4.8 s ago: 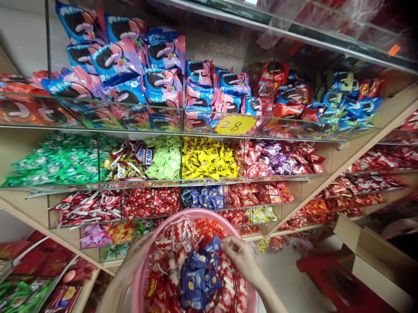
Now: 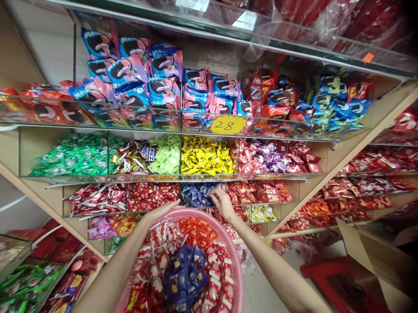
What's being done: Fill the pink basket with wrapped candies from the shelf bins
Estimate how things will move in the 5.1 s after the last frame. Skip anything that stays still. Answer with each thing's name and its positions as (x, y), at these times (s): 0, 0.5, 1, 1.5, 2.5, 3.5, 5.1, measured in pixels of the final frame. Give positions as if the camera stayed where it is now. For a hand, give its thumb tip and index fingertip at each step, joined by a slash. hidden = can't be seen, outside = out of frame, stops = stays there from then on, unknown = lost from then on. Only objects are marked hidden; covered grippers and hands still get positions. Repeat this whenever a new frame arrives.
dark blue wrapped candy: (207, 199) (201, 257) (198, 255) hidden hidden hidden hidden
right hand: (212, 195)/(209, 196) (206, 251)/(208, 251) (199, 247)/(205, 249) (201, 197)/(202, 198) (207, 206)/(209, 210) (192, 222)/(193, 223) (195, 264)/(197, 261)

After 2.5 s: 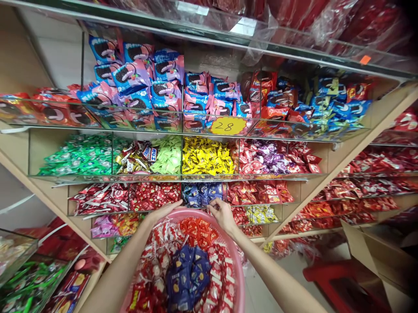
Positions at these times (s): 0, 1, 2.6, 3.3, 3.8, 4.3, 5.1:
dark blue wrapped candy: hidden hidden (192, 261) (194, 255) (195, 252) hidden hidden
right hand: (208, 206)/(210, 210) (194, 221)/(194, 222) (196, 261)/(198, 259) (196, 251)/(199, 249) (195, 241)/(199, 241) (196, 204)/(198, 204) (197, 200)/(198, 201)

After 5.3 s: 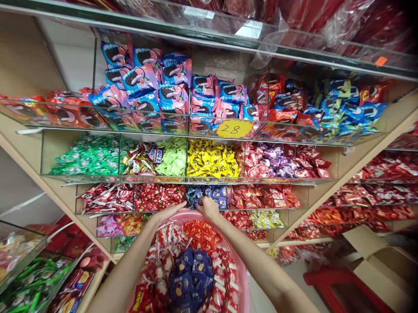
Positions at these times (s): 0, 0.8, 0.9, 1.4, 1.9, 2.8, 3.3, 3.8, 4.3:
pink plastic basket: (187, 274) (187, 276) (187, 276) (187, 277) (186, 276) (189, 266) stops
dark blue wrapped candy: hidden hidden hidden (200, 206) (177, 266) hidden hidden hidden hidden
right hand: (198, 206)/(200, 206) (201, 205)/(202, 206) (202, 204)/(202, 206) (204, 203)/(203, 207) (182, 275)/(183, 276) (218, 206)/(218, 208) (209, 207)/(212, 210) (211, 204)/(211, 202) (212, 199)/(210, 200)

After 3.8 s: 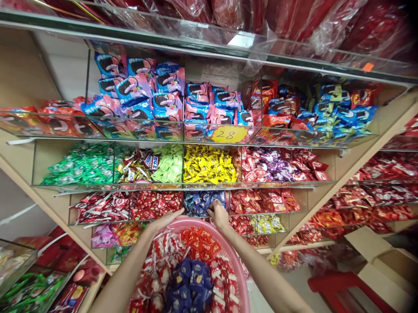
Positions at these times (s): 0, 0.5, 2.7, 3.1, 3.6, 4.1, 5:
pink plastic basket: (187, 279) (187, 280) (187, 282) (186, 284) (186, 287) (185, 288) hidden
dark blue wrapped candy: hidden hidden hidden (200, 212) (188, 223) (168, 281) hidden
right hand: (210, 210)/(210, 208) (211, 205)/(209, 206) (199, 211)/(200, 213) (204, 209)/(203, 214) (197, 218)/(199, 225) (179, 271)/(179, 275) (226, 234)/(229, 248)

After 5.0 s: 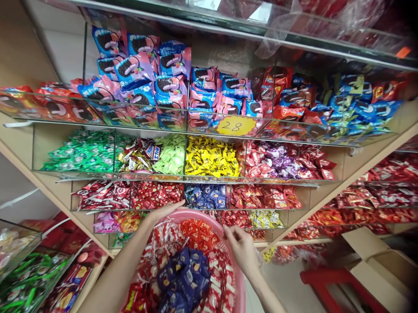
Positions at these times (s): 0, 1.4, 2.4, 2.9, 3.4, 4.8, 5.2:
right hand: (225, 227)/(227, 240) (225, 200)/(221, 199) (216, 269)/(212, 277) (231, 264)/(235, 285) (212, 201)/(213, 201) (207, 237)/(214, 249) (224, 203)/(218, 201)

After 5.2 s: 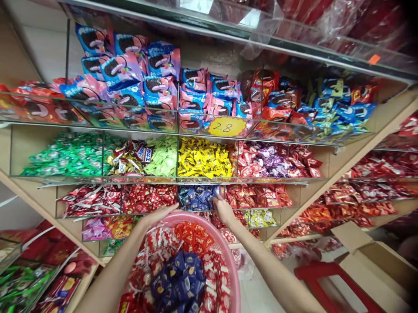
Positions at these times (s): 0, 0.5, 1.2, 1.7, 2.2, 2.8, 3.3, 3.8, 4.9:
dark blue wrapped candy: hidden (213, 197) (187, 241) (182, 258) hidden hidden hidden hidden hidden
dark blue wrapped candy: hidden hidden hidden hidden hidden (212, 206) (208, 249) hidden hidden
right hand: (217, 204)/(212, 202) (219, 200)/(214, 199) (195, 233)/(194, 235) (192, 238)/(192, 237) (208, 203)/(208, 200) (210, 205)/(211, 208) (215, 248)/(217, 253) (210, 220)/(212, 226) (192, 202)/(198, 192)

